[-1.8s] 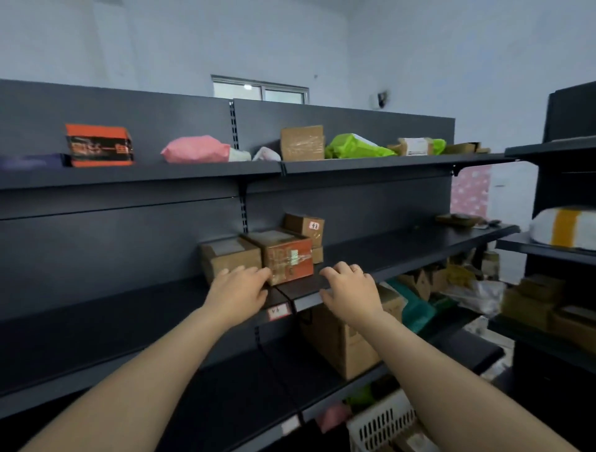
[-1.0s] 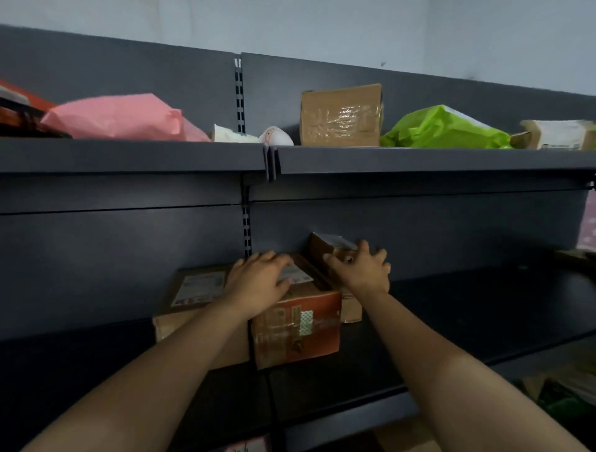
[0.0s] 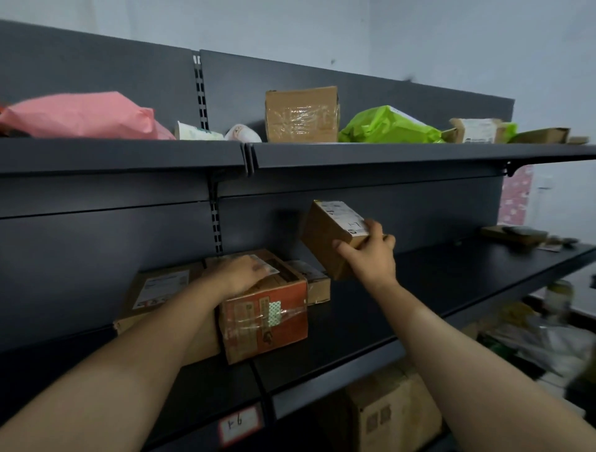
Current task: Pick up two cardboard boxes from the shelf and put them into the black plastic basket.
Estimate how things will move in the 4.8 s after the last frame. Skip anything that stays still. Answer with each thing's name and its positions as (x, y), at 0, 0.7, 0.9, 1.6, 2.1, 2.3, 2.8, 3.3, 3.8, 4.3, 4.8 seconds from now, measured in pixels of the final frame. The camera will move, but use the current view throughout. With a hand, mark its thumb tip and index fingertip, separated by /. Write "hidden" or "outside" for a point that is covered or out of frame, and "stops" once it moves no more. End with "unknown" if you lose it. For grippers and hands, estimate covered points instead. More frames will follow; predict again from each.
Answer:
small tall cardboard box marked 1-7: (333, 237) (270, 237) (270, 237) (269, 236) (319, 243) (430, 325) hidden hidden hidden hidden hidden
small flat cardboard box with white label: (313, 282) (313, 282) (306, 280) (305, 271) (372, 263) (518, 336) hidden hidden hidden hidden hidden
left hand: (271, 262)/(265, 259) (263, 218)/(270, 233) (262, 218)/(267, 234) (258, 218)/(265, 234) (306, 235)/(303, 237) (409, 312)/(413, 306) unknown
right hand: (334, 241)/(365, 219) (321, 261)/(319, 256) (301, 279)/(311, 265) (306, 266)/(313, 263) (374, 279)/(395, 265) (516, 370)/(536, 353) unknown

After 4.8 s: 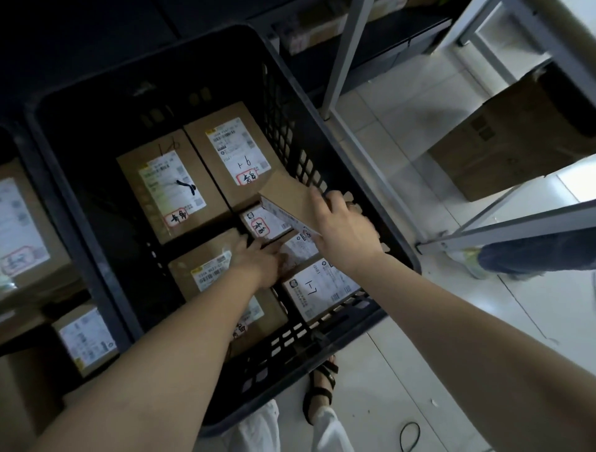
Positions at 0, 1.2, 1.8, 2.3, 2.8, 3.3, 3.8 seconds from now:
small tall cardboard box marked 1-7: (319, 289) (315, 291) (318, 290) (315, 294) (318, 287) (308, 276) (315, 274)
small flat cardboard box with white label: (293, 202) (294, 205) (279, 212) stops
left hand: (282, 263)/(287, 248) (289, 238)/(280, 183) (277, 275)/(303, 259) (269, 266)/(296, 250) (311, 290)/(300, 258) (298, 266)/(294, 253) (306, 263)/(299, 254)
right hand: (316, 231)/(316, 180) (312, 289)/(304, 243) (313, 275)/(317, 249) (311, 285)/(311, 259) (305, 257)/(337, 243) (330, 296)/(305, 228) (352, 289)/(318, 238)

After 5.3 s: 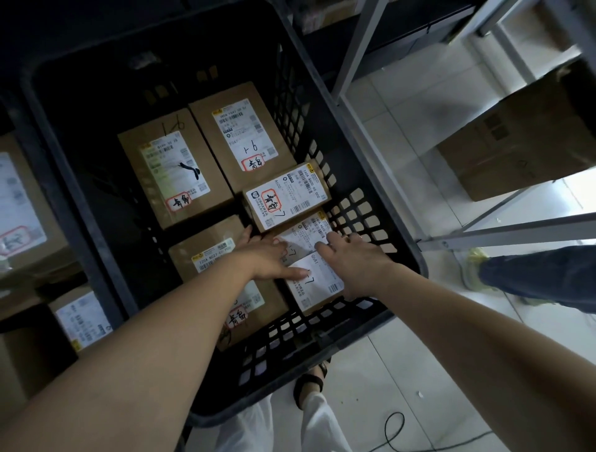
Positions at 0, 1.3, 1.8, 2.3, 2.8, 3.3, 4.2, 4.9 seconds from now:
small tall cardboard box marked 1-7: (317, 281) (216, 174) (244, 173) (266, 201) (269, 197) (273, 196) (278, 201) (279, 200)
small flat cardboard box with white label: (286, 197) (283, 206) (304, 257) (324, 289) (327, 281) (322, 286) (319, 282) (315, 281)
left hand: (308, 272)/(288, 239) (222, 200)/(180, 140) (250, 205)/(212, 140) (270, 229)/(244, 166) (273, 224)/(248, 161) (276, 225)/(252, 162) (280, 228)/(261, 163) (282, 226)/(260, 162)
right hand: (346, 292)/(318, 243) (293, 228)/(266, 170) (324, 266)/(291, 222) (306, 291)/(314, 274) (304, 283)/(311, 260) (304, 288)/(302, 272) (333, 298)/(321, 255) (344, 279)/(308, 251)

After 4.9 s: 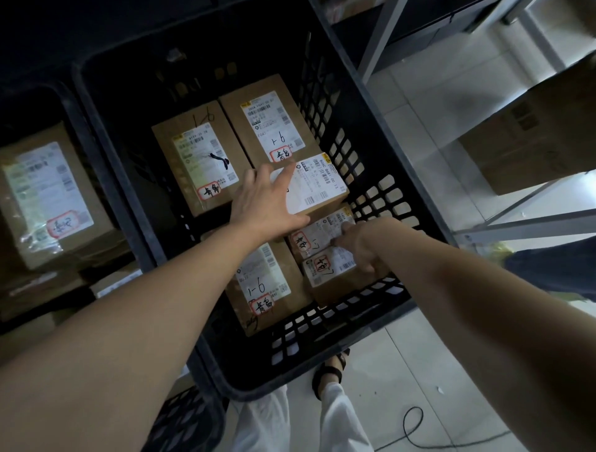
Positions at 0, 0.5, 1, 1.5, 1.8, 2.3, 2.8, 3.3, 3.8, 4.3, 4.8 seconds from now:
small tall cardboard box marked 1-7: (308, 188) (318, 191) (317, 189) (329, 199) (332, 221) (331, 231) (320, 213) (274, 183) (277, 184) (266, 170) (274, 182)
small flat cardboard box with white label: (321, 233) (321, 233) (321, 233) (321, 233) hidden hidden hidden (316, 240) stops
left hand: (311, 214)/(290, 151) (319, 216)/(302, 155) (319, 215)/(298, 154) (328, 222)/(310, 164) (331, 252)/(319, 189) (332, 265)/(319, 200) (325, 247)/(311, 174) (278, 220)/(249, 151) (277, 220)/(251, 152) (273, 208)/(231, 144) (278, 218)/(240, 155)
right hand: (371, 268)/(333, 241) (362, 275)/(319, 231) (368, 280)/(340, 254) (359, 251)/(349, 246) (367, 243)/(364, 241) (366, 248)/(338, 193) (341, 229)/(335, 169) (340, 234)/(325, 217) (335, 249)/(304, 217) (325, 241)/(304, 216) (335, 249)/(297, 217)

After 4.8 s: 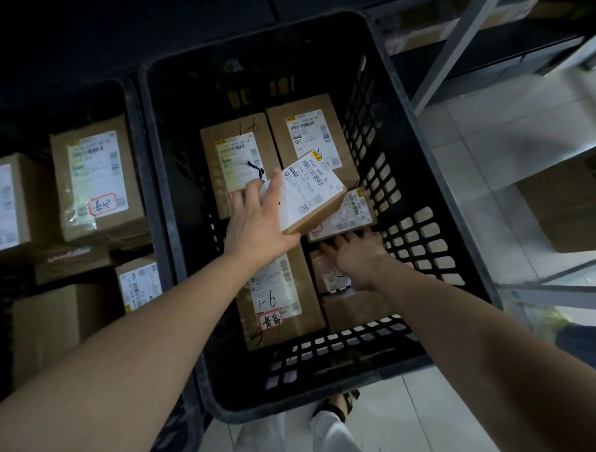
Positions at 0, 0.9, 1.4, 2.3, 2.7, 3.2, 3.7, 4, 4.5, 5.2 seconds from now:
small tall cardboard box marked 1-7: (303, 196) (283, 183) (355, 250) (372, 261) (363, 227) (354, 188) (328, 186) (324, 189) (370, 251) (349, 262)
small flat cardboard box with white label: (339, 268) (337, 218) (341, 201) (337, 208) (341, 212) (346, 216) (350, 219) (348, 220) (344, 203) (338, 211)
left hand: (301, 233)/(274, 164) (286, 226)/(251, 153) (333, 290)/(348, 205) (366, 291)/(375, 229) (360, 254)/(363, 188) (343, 229)/(333, 160) (317, 223)/(303, 158) (313, 226)/(302, 160) (350, 287)/(357, 213) (331, 275)/(340, 224)
right hand: (357, 277)/(322, 236) (344, 228)/(322, 193) (395, 179)/(377, 134) (377, 214)/(374, 187) (374, 190)/(381, 163) (385, 200)/(394, 165) (352, 233)/(348, 223) (356, 229)/(351, 221) (404, 187)/(397, 173) (370, 266)/(370, 244)

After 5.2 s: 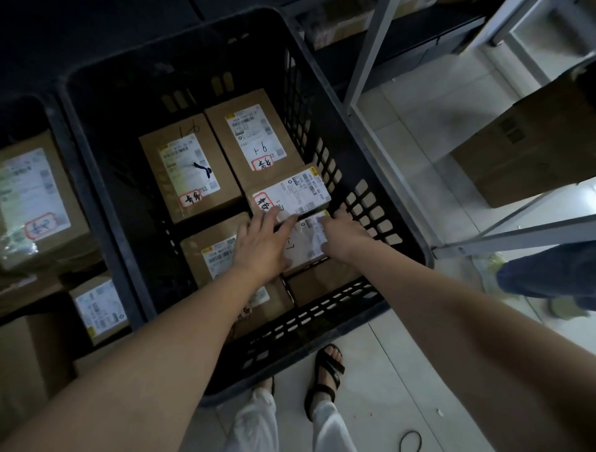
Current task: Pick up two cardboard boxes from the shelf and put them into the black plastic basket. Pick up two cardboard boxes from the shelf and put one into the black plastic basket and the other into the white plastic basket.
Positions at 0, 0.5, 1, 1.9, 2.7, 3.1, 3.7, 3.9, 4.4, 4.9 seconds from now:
left hand: (291, 258)/(292, 209) (285, 247)/(289, 208) (231, 212)/(240, 187) unknown
right hand: (326, 243)/(324, 224) (327, 236)/(322, 221) (290, 205)/(286, 184) unknown

